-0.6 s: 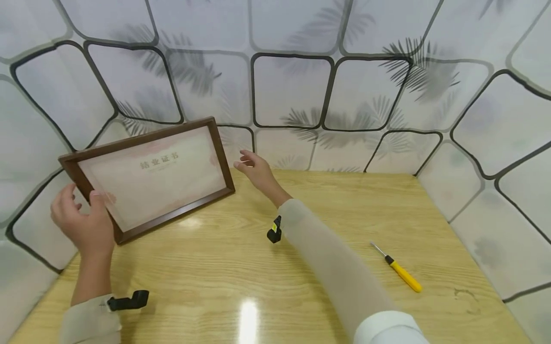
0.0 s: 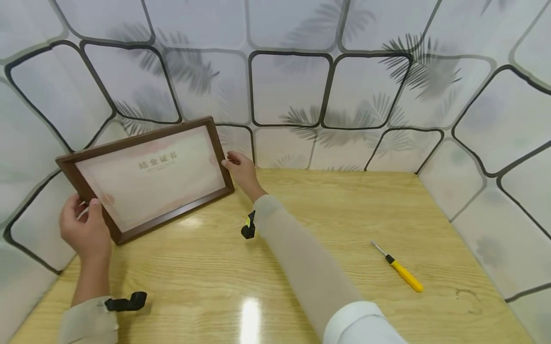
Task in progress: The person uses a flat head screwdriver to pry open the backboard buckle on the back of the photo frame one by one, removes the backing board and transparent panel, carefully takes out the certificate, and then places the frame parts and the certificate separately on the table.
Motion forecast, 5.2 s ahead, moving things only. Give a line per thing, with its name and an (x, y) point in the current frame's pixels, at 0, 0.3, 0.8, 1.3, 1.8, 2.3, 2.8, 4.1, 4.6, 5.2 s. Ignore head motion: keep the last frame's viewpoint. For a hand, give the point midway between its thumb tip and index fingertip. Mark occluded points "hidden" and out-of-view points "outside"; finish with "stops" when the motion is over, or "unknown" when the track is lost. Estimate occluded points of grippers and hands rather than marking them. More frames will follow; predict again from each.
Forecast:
brown wooden photo frame: (150, 179) (150, 179) (154, 180) (170, 181) (189, 179) (208, 179) (229, 178) (281, 174) (292, 174) (293, 175)
left hand: (88, 194) (87, 195) (91, 196) (107, 193) (125, 190) (146, 189) (169, 184) (220, 173) (232, 170) (227, 141)
right hand: (225, 157) (221, 158) (226, 158) (240, 160) (256, 163) (274, 166) (292, 169) (340, 178) (352, 180) (364, 150)

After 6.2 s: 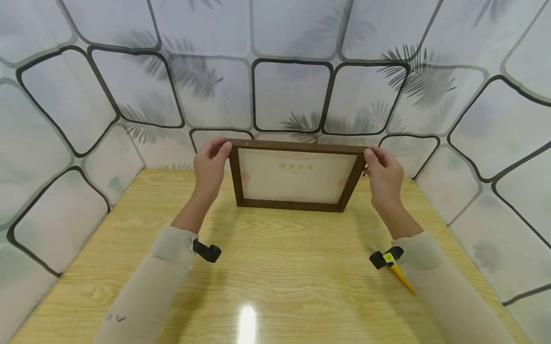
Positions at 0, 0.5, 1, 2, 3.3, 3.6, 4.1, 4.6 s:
brown wooden photo frame: (294, 177) (296, 186) (298, 196) (296, 213) (295, 217) stops
left hand: (229, 141) (228, 161) (227, 186) (229, 225) (235, 240) (235, 241) (236, 240) (237, 229)
right hand: (365, 148) (372, 168) (378, 190) (367, 224) (354, 240) stops

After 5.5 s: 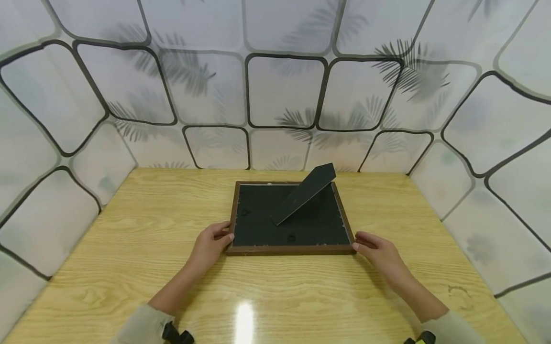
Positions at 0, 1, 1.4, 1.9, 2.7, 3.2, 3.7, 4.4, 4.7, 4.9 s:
left hand: (232, 228) (228, 214) (225, 215) (223, 226) (222, 225) (220, 213) (223, 201) (234, 224) stops
right hand: (354, 237) (343, 254) (345, 247) (351, 206) (343, 196) (345, 212) (347, 226) (337, 209) (337, 211) (338, 215)

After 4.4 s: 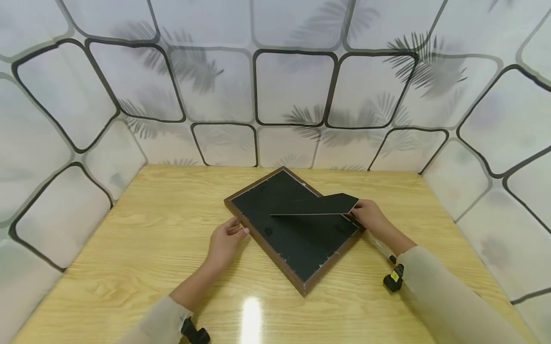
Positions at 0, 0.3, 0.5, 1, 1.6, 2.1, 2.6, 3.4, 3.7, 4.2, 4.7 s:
left hand: (241, 221) (246, 224) (245, 221) (249, 208) (253, 209) (253, 218) stops
right hand: (345, 208) (345, 210) (347, 214) (342, 229) (339, 223) (336, 217) (338, 208) (335, 229) (333, 239) (329, 246) (329, 247)

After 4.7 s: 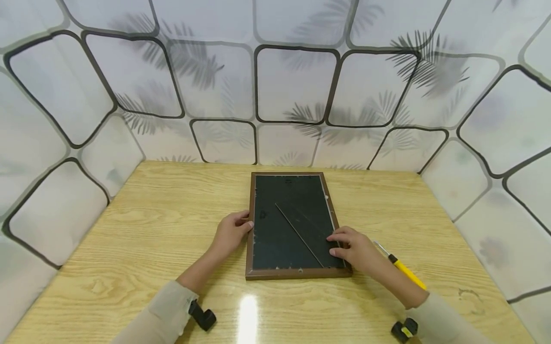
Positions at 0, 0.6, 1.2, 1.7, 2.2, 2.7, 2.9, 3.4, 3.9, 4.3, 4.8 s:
yellow-handled flat head screwdriver: (401, 267) (401, 267) (401, 267) (401, 267) (401, 266) (399, 256) (393, 245) (347, 214) (313, 191) (306, 186) (289, 188)
right hand: (328, 245) (332, 241) (368, 241) (396, 258) (401, 268) (398, 260) (390, 248) (349, 218) (317, 196) (310, 188) (292, 189)

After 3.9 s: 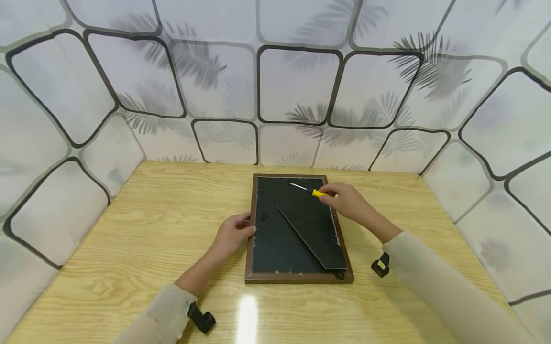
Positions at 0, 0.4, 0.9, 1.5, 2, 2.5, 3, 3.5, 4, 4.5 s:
yellow-handled flat head screwdriver: (317, 193) (310, 187) (292, 189) (283, 192) (283, 192) (281, 191) (280, 188) (277, 182) (269, 175) (263, 172)
right hand: (319, 197) (311, 189) (294, 190) (286, 194) (285, 193) (283, 192) (283, 189) (280, 180) (271, 174) (265, 172)

